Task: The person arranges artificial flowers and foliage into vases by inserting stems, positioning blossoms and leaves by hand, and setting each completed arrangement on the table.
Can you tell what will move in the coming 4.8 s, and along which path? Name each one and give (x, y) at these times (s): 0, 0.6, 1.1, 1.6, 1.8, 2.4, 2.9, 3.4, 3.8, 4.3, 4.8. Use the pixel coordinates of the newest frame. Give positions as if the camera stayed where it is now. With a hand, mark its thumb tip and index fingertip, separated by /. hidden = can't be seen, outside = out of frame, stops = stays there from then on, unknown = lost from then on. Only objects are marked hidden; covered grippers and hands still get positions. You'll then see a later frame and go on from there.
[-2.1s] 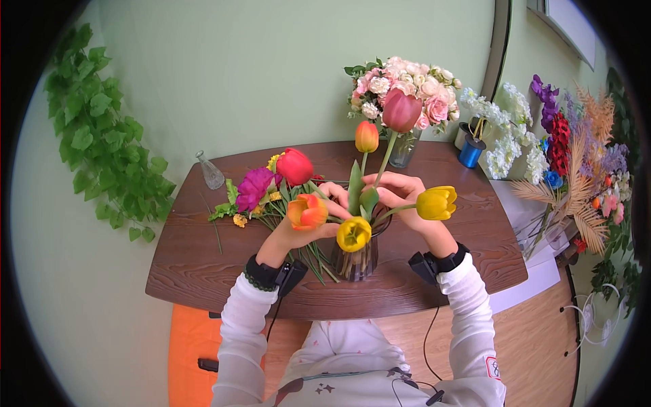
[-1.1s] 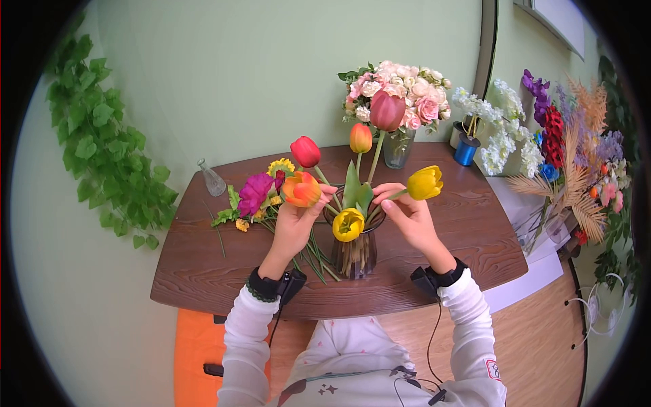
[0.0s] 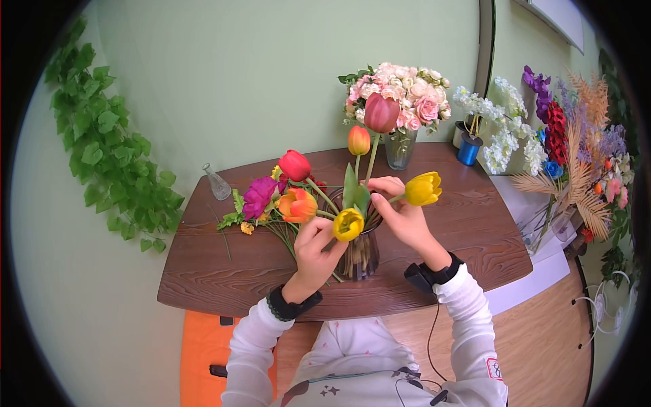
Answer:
red tulip: (295, 165) (295, 165) (295, 165) (295, 165) (295, 165) (295, 165) (295, 165) (295, 165) (295, 165) (288, 172) (304, 152)
open yellow tulip: (348, 224) (379, 224) (375, 228) (374, 227) (374, 228) (374, 228) (373, 229) (372, 228) (367, 226) (376, 223) (381, 223)
tall mauve tulip: (381, 113) (382, 114) (384, 116) (384, 117) (382, 118) (381, 121) (379, 124) (384, 127) stops
left hand: (345, 236)/(341, 226) (363, 235)/(362, 223) (360, 234)/(360, 225) (361, 234)/(363, 225) (360, 234)/(362, 225) (360, 234)/(363, 224) (361, 233)/(363, 224) (360, 235)/(361, 223) (318, 236)/(322, 237) (322, 211)/(320, 195) (335, 192)/(335, 183)
right hand: (373, 198)/(368, 187) (368, 197)/(367, 192) (368, 199)/(368, 194) (368, 200)/(368, 195) (368, 201)/(367, 195) (369, 203)/(367, 197) (368, 204)/(368, 200) (367, 205)/(366, 198) (378, 211)/(379, 184) (384, 236)/(384, 224) (366, 241)/(368, 228)

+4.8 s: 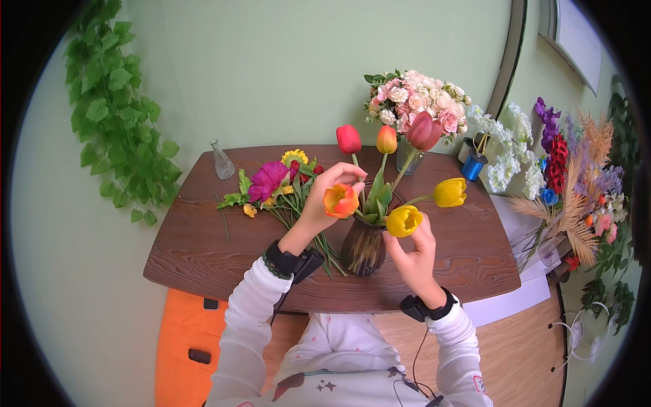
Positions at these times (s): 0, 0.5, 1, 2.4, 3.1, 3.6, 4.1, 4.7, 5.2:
red tulip: (348, 139) (344, 141) (336, 143) (331, 149) (329, 152) (346, 138) (351, 137) (355, 136) (347, 136)
left hand: (361, 185)/(361, 176) (363, 185)/(358, 176) (362, 185)/(355, 192) (362, 188)/(366, 179) (350, 192)/(355, 180) (362, 183)/(365, 184) (362, 182)/(361, 185) (366, 181)/(360, 189) (363, 179)/(364, 183)
right hand: (388, 236)/(392, 224) (384, 234)/(390, 221) (384, 235)/(390, 220) (387, 234)/(393, 217) (397, 234)/(407, 222) (363, 241)/(366, 219) (350, 218)/(358, 217) (359, 218)/(361, 219) (357, 219)/(360, 218)

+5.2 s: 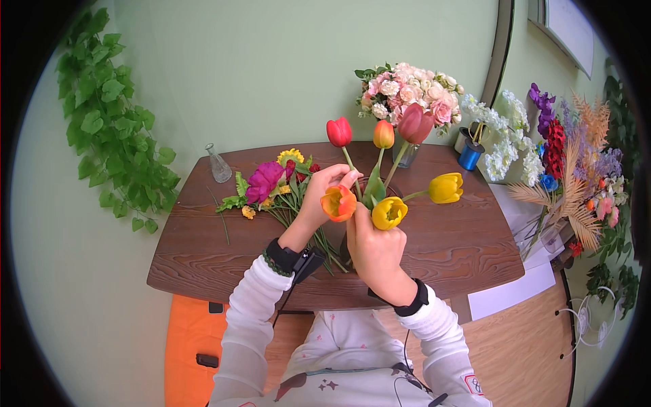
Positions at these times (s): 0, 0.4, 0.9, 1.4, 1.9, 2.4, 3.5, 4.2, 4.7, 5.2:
dark smoked glass vase: (346, 247) (346, 247) (346, 247) (346, 247) (364, 243) (368, 244) (278, 136) (252, 131) (255, 144) (256, 146)
red tulip: (339, 132) (337, 135) (323, 146) (319, 151) (318, 153) (320, 166) (224, 61) (213, 89) (216, 105) (217, 107)
open orange tulip: (339, 202) (335, 202) (336, 202) (336, 202) (334, 203) (359, 215) (267, 69) (240, 92) (239, 107) (241, 110)
open yellow tulip: (389, 213) (389, 213) (389, 213) (389, 213) (389, 215) (412, 209) (302, 56) (261, 79) (259, 95) (260, 99)
tall mauve tulip: (415, 123) (415, 123) (415, 123) (415, 123) (415, 123) (409, 117) (277, 9) (241, 50) (240, 68) (244, 71)
left hand: (357, 174)/(359, 178) (356, 178)/(357, 183) (349, 184)/(354, 177) (344, 205)/(348, 179) (369, 235)/(370, 195) (378, 235)/(374, 195) (287, 108)/(270, 96) (255, 114)/(244, 107) (254, 128)/(244, 121) (255, 133)/(246, 125)
right hand: (353, 214)/(356, 213) (351, 216)/(354, 210) (348, 244)/(354, 224) (380, 249)/(385, 255) (391, 245)/(396, 257) (397, 252)/(403, 264) (399, 265)/(403, 273) (411, 273)/(415, 283) stops

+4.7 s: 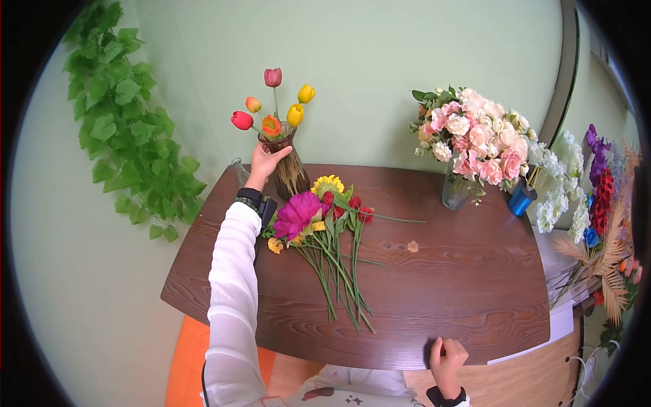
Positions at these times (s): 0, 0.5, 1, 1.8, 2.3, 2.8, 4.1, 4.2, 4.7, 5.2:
small clear glass vase: (241, 172) (241, 172) (241, 172) (248, 184) (252, 186) (400, 302) (406, 302) stops
green fern sprig: (270, 228) (270, 228) (270, 228) (270, 228) (270, 228) (270, 228) (270, 228) (270, 228) (270, 228) (252, 206)
small yellow carnation: (276, 245) (276, 245) (276, 245) (276, 245) (276, 245) (276, 245) (276, 245) (276, 245) (276, 245) (257, 231)
small yellow carnation: (318, 226) (318, 226) (318, 226) (318, 226) (318, 226) (318, 226) (318, 226) (318, 226) (318, 226) (283, 229)
left hand: (289, 148)/(278, 138) (289, 153)/(280, 142) (285, 160)/(270, 146) (255, 170)/(242, 160) (238, 166)/(234, 143) (411, 271)/(429, 255) (397, 294)/(414, 295) (374, 287)/(384, 289) (315, 258)/(301, 251) (299, 256)/(296, 255)
right hand: (440, 339)/(442, 351) (440, 340)/(441, 349) (441, 338)/(443, 350) (440, 339)/(441, 350) (439, 340)/(440, 348) (440, 338)/(441, 349) (438, 339)/(440, 346) (439, 338)/(441, 343) (375, 343)/(376, 341) (315, 272)/(320, 249)

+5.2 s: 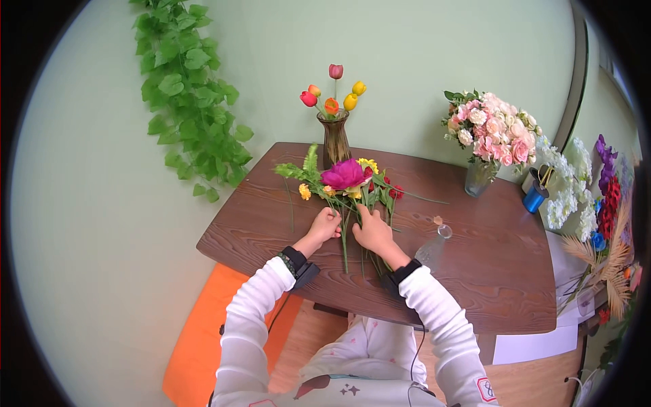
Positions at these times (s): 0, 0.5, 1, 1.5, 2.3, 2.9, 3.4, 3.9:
green fern sprig: (303, 170) (300, 166) (310, 161) (314, 157) (296, 158) (306, 171) (297, 170) (309, 165)
large magenta peony: (345, 174) (342, 177) (372, 161) (368, 170) (372, 177) (382, 180) (382, 176) (366, 179)
small yellow carnation: (305, 191) (298, 185) (297, 193) (301, 198) (290, 190) (288, 190) (332, 142) hidden
small yellow carnation: (330, 190) (322, 186) (309, 187) (304, 191) (300, 186) (311, 194) (305, 194) (320, 195)
left hand: (340, 216)/(337, 215) (333, 215)/(328, 213) (303, 218)/(299, 216) (304, 224)/(304, 219) (286, 215)/(296, 222) (301, 217)/(295, 223) (295, 219)/(281, 225) (306, 221)/(295, 226)
right hand: (355, 226)/(361, 208) (351, 217)/(354, 213) (360, 202)/(364, 199) (349, 203)/(356, 202) (346, 208)/(351, 208) (346, 209)/(351, 211) (355, 201)/(359, 205) (333, 213)/(334, 206)

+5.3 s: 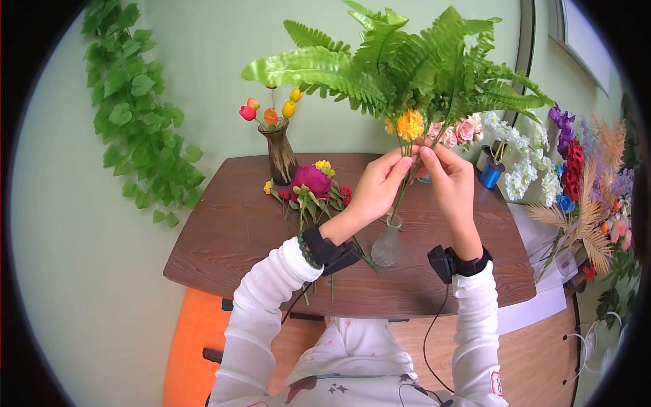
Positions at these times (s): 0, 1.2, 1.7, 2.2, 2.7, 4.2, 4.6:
small clear glass vase: (387, 245) (387, 245) (388, 249) (402, 251) (403, 245) hidden (404, 255)
green fern sprig: (407, 81) (410, 161) (406, 157) (419, 156) (418, 152) (418, 152) (409, 171)
large magenta peony: (311, 182) (311, 182) (311, 182) (311, 182) (310, 182) (427, 220) (500, 240)
small yellow carnation: (410, 125) (386, 192) (391, 193) (409, 188) (408, 188) hidden (420, 202)
left hand: (408, 158)/(419, 150) (392, 204)/(397, 202) (396, 236)/(394, 230) (410, 240)/(410, 228) (312, 209)/(305, 205) (393, 261)/(395, 257) (427, 229)/(424, 213)
right hand: (424, 150)/(417, 141) (410, 197)/(411, 214) (409, 192)/(403, 206) (424, 198)/(419, 206) (437, 220)/(445, 213) (418, 260)/(428, 229) (481, 274)/(487, 253)

